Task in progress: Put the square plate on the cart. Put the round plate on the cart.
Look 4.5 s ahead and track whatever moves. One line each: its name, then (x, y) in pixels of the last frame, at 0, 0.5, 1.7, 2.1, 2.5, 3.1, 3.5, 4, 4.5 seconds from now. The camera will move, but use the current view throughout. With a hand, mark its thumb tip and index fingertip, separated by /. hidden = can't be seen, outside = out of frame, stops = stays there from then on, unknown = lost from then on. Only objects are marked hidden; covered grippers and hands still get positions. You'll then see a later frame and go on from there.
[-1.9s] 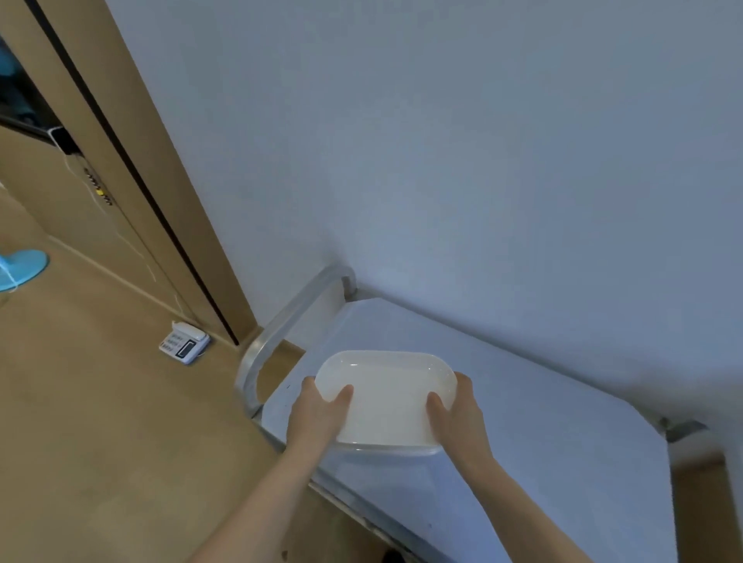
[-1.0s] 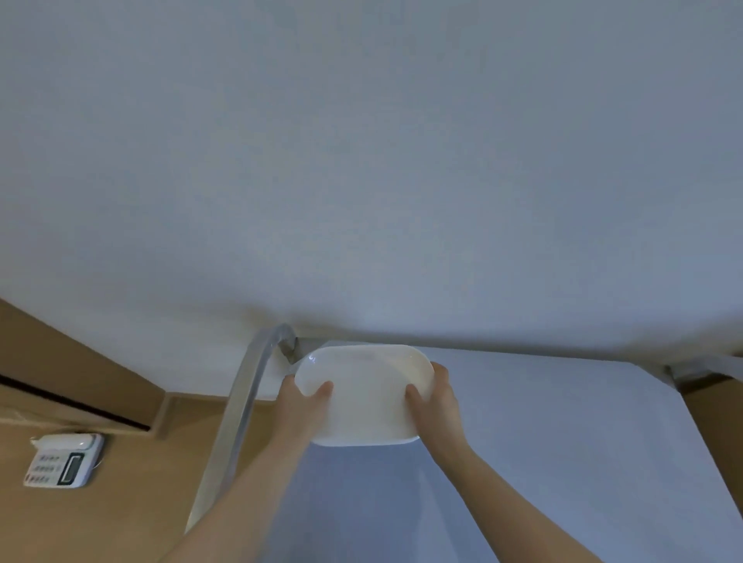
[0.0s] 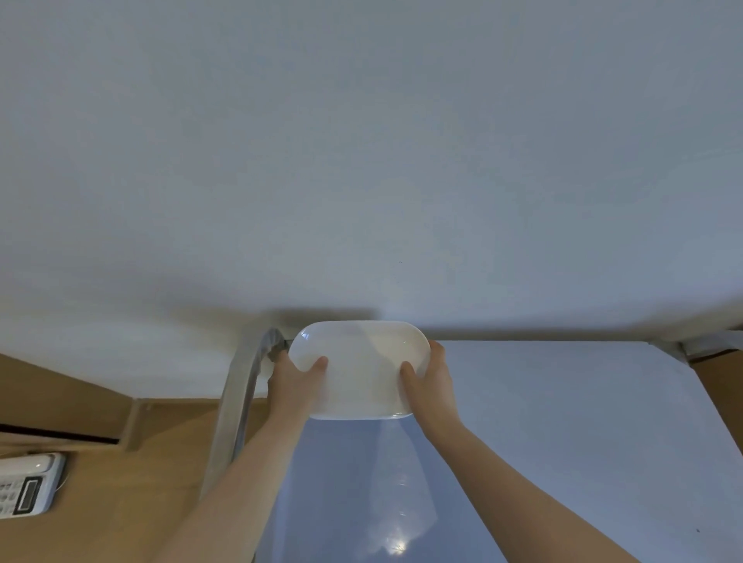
left hand: (320, 357)/(296, 351) (319, 367)/(294, 359) (358, 395)/(365, 370) (560, 458)/(557, 429) outside outside outside outside outside
right hand: (407, 365)/(420, 340) (408, 372)/(421, 346) (455, 398)/(465, 372) (639, 488)/(643, 451) outside outside outside outside outside

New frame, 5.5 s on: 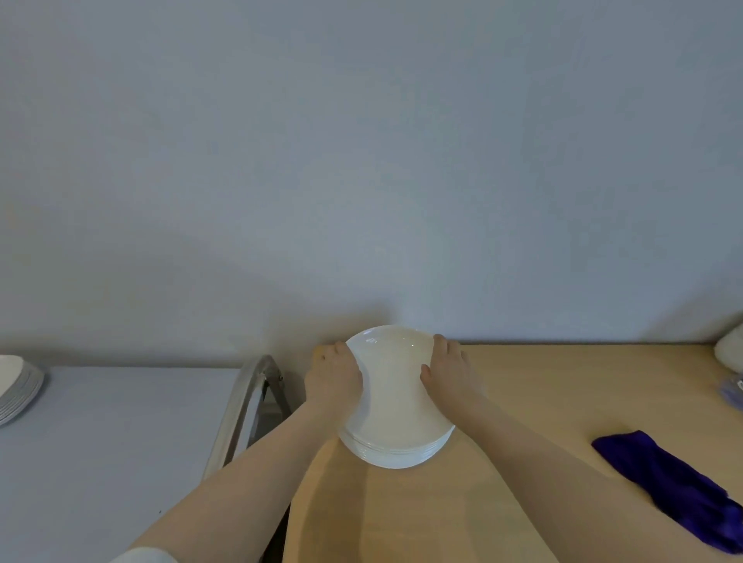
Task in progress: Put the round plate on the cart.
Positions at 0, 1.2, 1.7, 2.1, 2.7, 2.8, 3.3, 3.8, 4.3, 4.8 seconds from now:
left hand: (348, 365)/(341, 355) (337, 379)/(330, 373) (337, 380)/(331, 376) (337, 386)/(330, 378) (337, 390)/(334, 388) stops
right hand: (425, 364)/(437, 343) (441, 363)/(446, 355) (439, 361)/(446, 354) (439, 365)/(451, 359) (444, 369)/(454, 362) (445, 371)/(454, 362) (451, 373)/(445, 367) (444, 377)/(440, 374) (443, 374)/(444, 366) (438, 361)/(441, 355)

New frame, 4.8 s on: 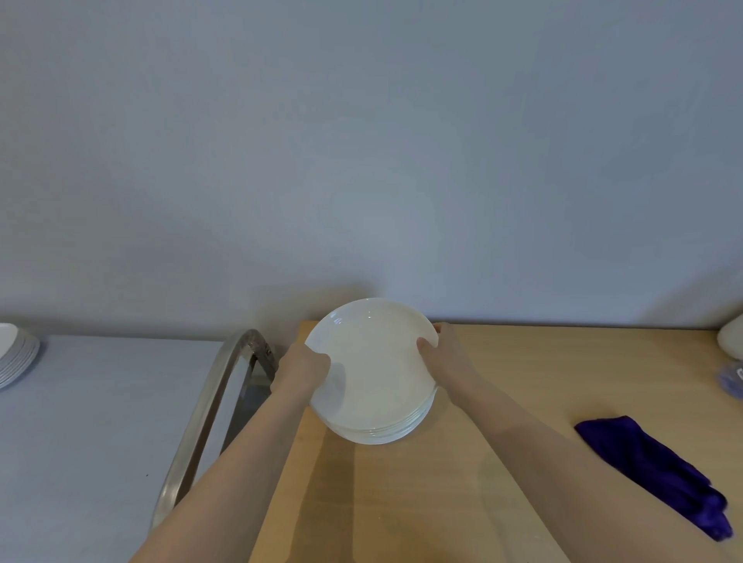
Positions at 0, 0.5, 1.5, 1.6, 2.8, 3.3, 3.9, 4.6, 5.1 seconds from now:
stack of white round plates: (371, 366) (374, 366) (355, 358) (343, 363) outside (1, 465) (64, 398) (79, 386) (80, 387)
left hand: (314, 362)/(312, 362) (315, 361)/(312, 360) (299, 360)/(283, 346) (288, 365)/(270, 350) outside outside outside/(16, 389) (35, 377)/(36, 370) (37, 382)/(39, 373)
right hand: (419, 340)/(423, 334) (426, 346)/(422, 333) (401, 329)/(405, 325) (388, 333)/(392, 325) (8, 487)/(20, 466) (46, 422)/(62, 406) (106, 380)/(120, 376) (116, 370)/(126, 368) (116, 371)/(124, 367)

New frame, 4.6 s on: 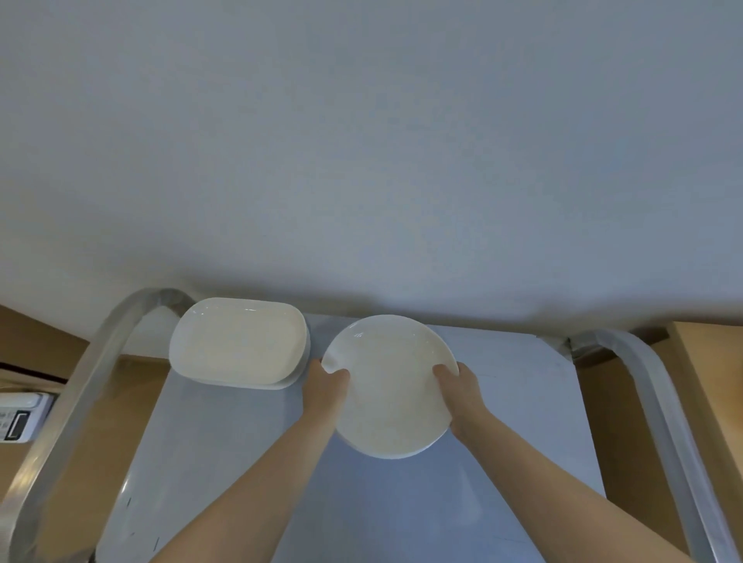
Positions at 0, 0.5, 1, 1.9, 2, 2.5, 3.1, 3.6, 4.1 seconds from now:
left hand: (341, 376)/(336, 366) (339, 379)/(334, 368) (336, 383)/(332, 371) (330, 391)/(333, 379) (326, 392)/(331, 389) (350, 394)/(353, 363) (677, 464)/(673, 436) outside outside
right hand: (437, 370)/(437, 366) (435, 372)/(435, 365) (436, 375)/(436, 369) (455, 397)/(444, 389) (455, 399)/(445, 389) (487, 396)/(490, 375) outside outside outside

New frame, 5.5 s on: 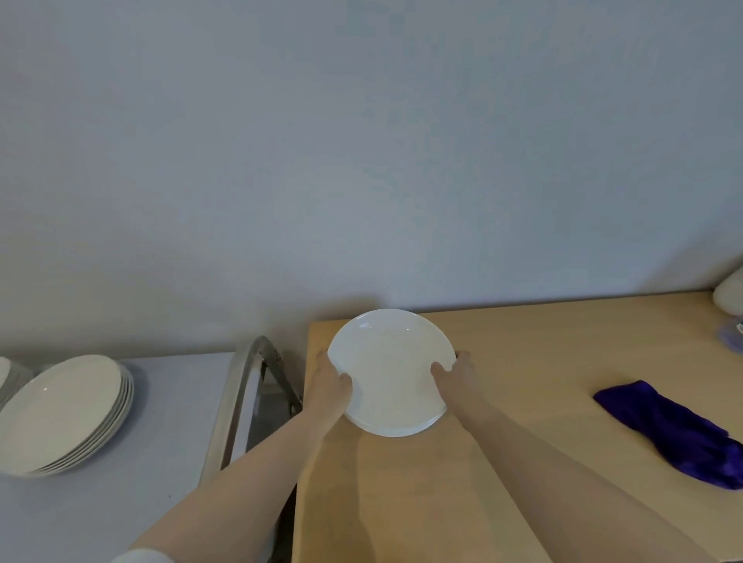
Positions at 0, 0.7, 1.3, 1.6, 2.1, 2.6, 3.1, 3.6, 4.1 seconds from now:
stack of white round plates: (391, 371) (392, 372) (383, 374) (350, 383) (202, 442) (14, 533) outside (26, 435) (38, 407)
left hand: (339, 375)/(331, 350) (342, 377)/(332, 362) (332, 383)/(329, 369) (291, 394)/(287, 378) (121, 468)/(124, 444) outside outside outside outside
right hand: (434, 365)/(449, 357) (437, 366)/(445, 365) (431, 364)/(438, 360) (399, 366)/(409, 364) (274, 410)/(287, 404) (102, 475)/(123, 466) (61, 455)/(74, 453) (88, 411)/(104, 409) (92, 394)/(111, 393)

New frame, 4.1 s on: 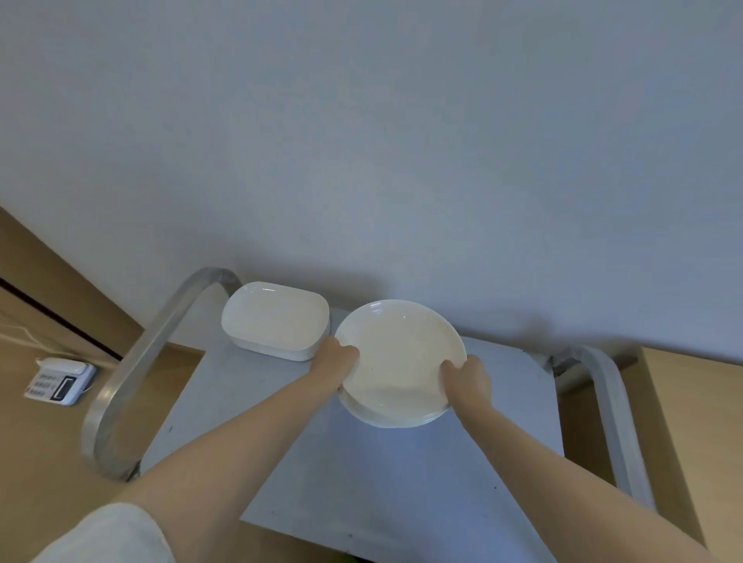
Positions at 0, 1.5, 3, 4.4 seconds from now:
left hand: (352, 356)/(348, 348) (343, 356)/(342, 346) (342, 351)/(342, 350) (339, 364)/(331, 342)

